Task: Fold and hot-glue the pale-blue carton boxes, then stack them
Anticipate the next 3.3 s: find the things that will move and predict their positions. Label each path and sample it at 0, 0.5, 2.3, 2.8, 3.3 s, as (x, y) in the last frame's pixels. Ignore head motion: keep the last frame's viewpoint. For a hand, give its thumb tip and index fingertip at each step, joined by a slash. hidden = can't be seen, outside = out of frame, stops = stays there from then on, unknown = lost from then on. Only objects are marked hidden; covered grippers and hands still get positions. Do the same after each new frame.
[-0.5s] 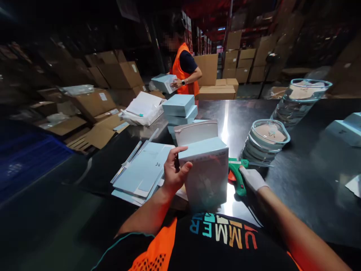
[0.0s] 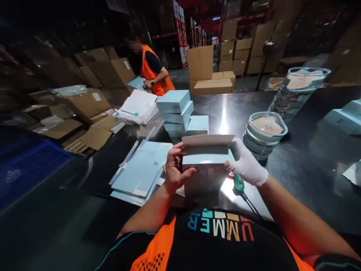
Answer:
pale-blue carton box: (208, 169) (204, 178) (248, 129) (230, 135) hidden
clear container with pale-blue rim: (267, 126) (267, 126) hidden (316, 92) hidden
left hand: (196, 171)/(186, 154) (195, 179)/(201, 154) (229, 150)/(233, 148) (213, 159)/(203, 140) unknown

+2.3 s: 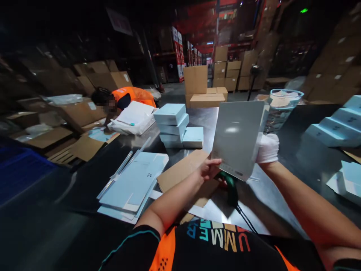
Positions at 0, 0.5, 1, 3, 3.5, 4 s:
pale-blue carton box: (239, 140) (223, 146) hidden (194, 178) (196, 176) (199, 182)
left hand: (222, 160)/(226, 158) (207, 169)/(198, 150) unknown

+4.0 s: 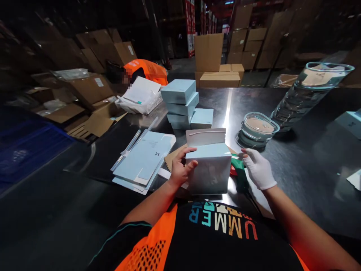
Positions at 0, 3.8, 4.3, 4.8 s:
green hot glue gun: (239, 170) (262, 152) (257, 141) (234, 174)
pale-blue carton box: (208, 166) (204, 106) stops
left hand: (197, 162)/(195, 151) (202, 154)/(194, 140) (201, 153)/(193, 140) (194, 151)/(193, 140)
right hand: (239, 153)/(237, 151) (241, 162)/(240, 158) (236, 154)/(239, 153) (238, 139)/(231, 135)

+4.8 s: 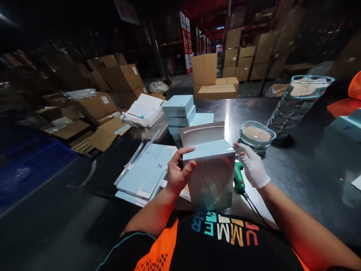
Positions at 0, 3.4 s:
pale-blue carton box: (209, 172) (218, 164)
left hand: (195, 162)/(193, 151) (204, 187)/(194, 167)
right hand: (235, 148)/(229, 144) (225, 172)/(228, 155)

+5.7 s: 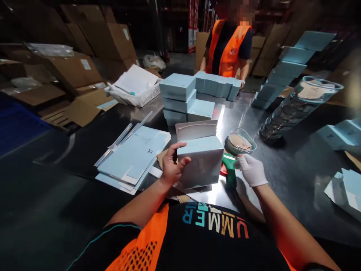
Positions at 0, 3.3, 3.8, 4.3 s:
pale-blue carton box: (200, 157) (199, 99) stops
pale-blue carton box: (135, 153) (208, 159) (209, 173) (220, 151)
left hand: (191, 158)/(184, 145) (176, 163)/(192, 162) (186, 170)/(196, 172) (204, 161)/(192, 133)
right hand: (236, 152)/(233, 158) (239, 159)/(225, 155) (217, 186)/(213, 192) unknown

